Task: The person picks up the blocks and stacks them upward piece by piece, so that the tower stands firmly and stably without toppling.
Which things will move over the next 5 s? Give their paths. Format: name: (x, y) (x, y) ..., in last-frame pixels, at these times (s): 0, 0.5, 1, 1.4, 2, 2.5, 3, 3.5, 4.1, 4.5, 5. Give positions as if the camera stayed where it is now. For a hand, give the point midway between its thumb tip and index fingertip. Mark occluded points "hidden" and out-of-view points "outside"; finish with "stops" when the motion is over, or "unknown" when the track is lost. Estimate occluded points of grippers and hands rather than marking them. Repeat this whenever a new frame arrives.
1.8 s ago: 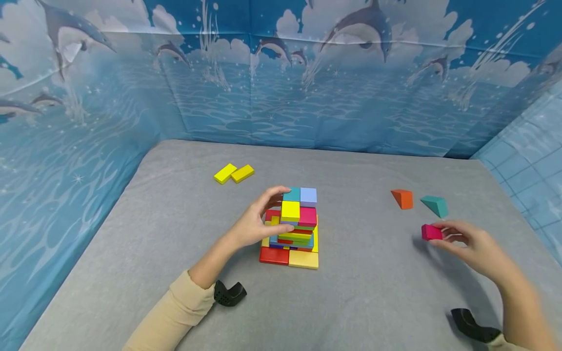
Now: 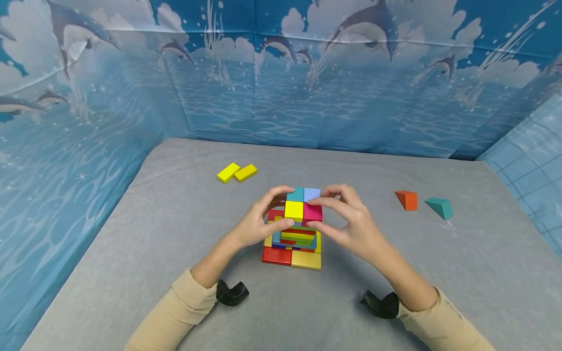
yellow rectangular block: (228, 173) (228, 173) (228, 173) (228, 173) (229, 172) (243, 160) (297, 183) (305, 192) stops
left hand: (301, 204) (301, 204) (293, 198) (251, 171) (237, 175) (246, 165) (295, 186) (304, 193) (293, 179) (255, 170) (250, 175)
right hand: (318, 215) (320, 208) (320, 208) (321, 209) (320, 209) (320, 210) (325, 201) (323, 204) stops

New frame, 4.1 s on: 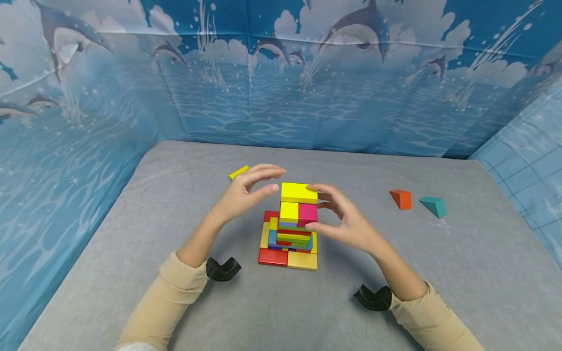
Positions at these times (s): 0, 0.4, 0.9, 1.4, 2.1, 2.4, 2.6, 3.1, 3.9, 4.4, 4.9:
yellow rectangular block: (239, 172) (239, 172) (241, 174) (243, 167) (281, 195) (292, 209) (294, 209) (300, 208) stops
left hand: (288, 180) (250, 172) (246, 177) (246, 169) (276, 200) (289, 215) (291, 216) (297, 215) (299, 212) (300, 211) (300, 208)
right hand: (317, 207) (317, 207) (317, 207) (317, 207) (317, 207) (317, 208) (317, 207) (317, 207) (321, 205) (392, 179) (409, 195)

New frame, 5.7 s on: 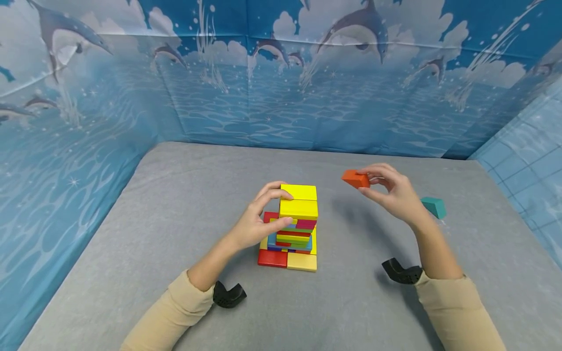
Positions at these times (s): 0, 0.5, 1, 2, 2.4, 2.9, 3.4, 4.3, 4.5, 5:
orange triangular block: (356, 179) (308, 188) (300, 191) stops
teal triangular block: (436, 207) (436, 207) (436, 207) (436, 207) (436, 207) (434, 208) (425, 197) (318, 215) (311, 216) (304, 214)
right hand: (369, 182) (323, 189) (312, 190) (396, 168) (436, 186) (439, 204) (432, 192) (332, 214) (322, 217) (313, 218)

